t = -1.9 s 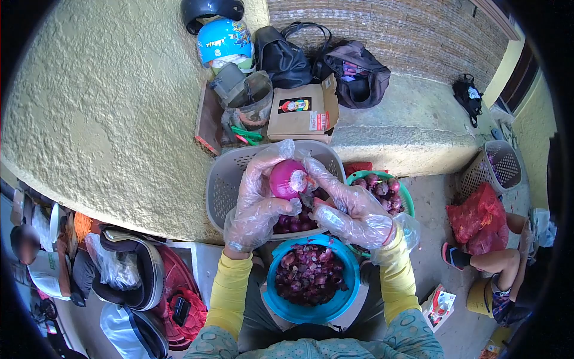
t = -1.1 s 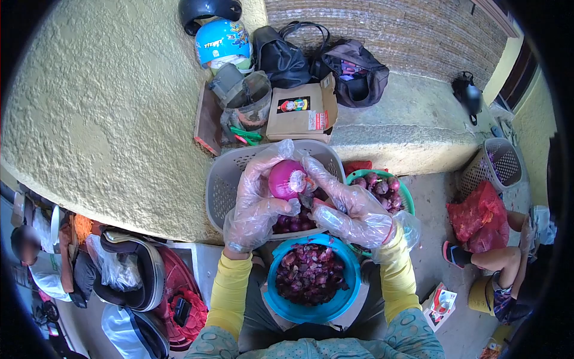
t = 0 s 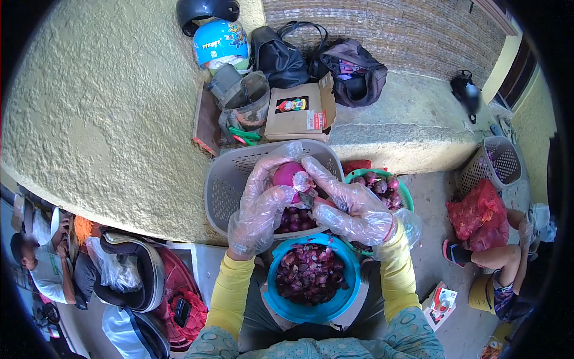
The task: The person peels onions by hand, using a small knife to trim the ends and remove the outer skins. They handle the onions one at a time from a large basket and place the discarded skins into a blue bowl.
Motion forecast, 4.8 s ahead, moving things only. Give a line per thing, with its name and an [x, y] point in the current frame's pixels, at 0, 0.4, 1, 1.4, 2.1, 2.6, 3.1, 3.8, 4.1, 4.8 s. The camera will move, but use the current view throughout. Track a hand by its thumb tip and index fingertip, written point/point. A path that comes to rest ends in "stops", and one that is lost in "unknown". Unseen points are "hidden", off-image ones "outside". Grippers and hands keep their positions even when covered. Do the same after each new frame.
left hand: [293, 195]/[290, 161] [280, 184]/[288, 160] [297, 203]/[291, 154] [298, 199]/[292, 160] [288, 192]/[298, 167] [270, 177]/[300, 166] [264, 172]/[301, 175] [257, 169]/[295, 167] [264, 168]/[297, 166] [248, 171]/[290, 168]
right hand: [317, 215]/[306, 164] [319, 213]/[307, 165] [321, 210]/[309, 166] [322, 210]/[309, 164] [322, 210]/[310, 167] [318, 211]/[307, 166] [317, 216]/[306, 179] [315, 210]/[306, 164] [314, 208]/[303, 163] [313, 212]/[301, 169]

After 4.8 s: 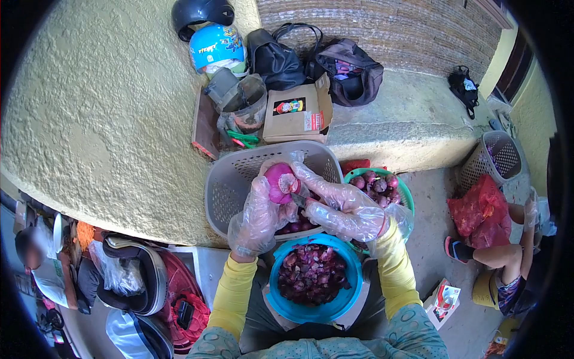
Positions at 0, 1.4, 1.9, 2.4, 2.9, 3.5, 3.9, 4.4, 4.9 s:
left hand: [245, 173]/[287, 169] [270, 188]/[293, 174] [282, 181]/[296, 179] [273, 188]/[287, 155] [279, 188]/[283, 153] [268, 185]/[285, 155] [266, 188]/[284, 159] [266, 189]/[285, 155] [269, 192]/[284, 152]

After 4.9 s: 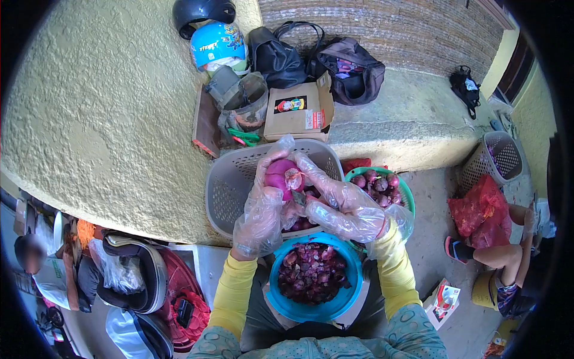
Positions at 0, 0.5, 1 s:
left hand: [270, 190]/[285, 150] [258, 183]/[285, 163] [263, 176]/[289, 159]

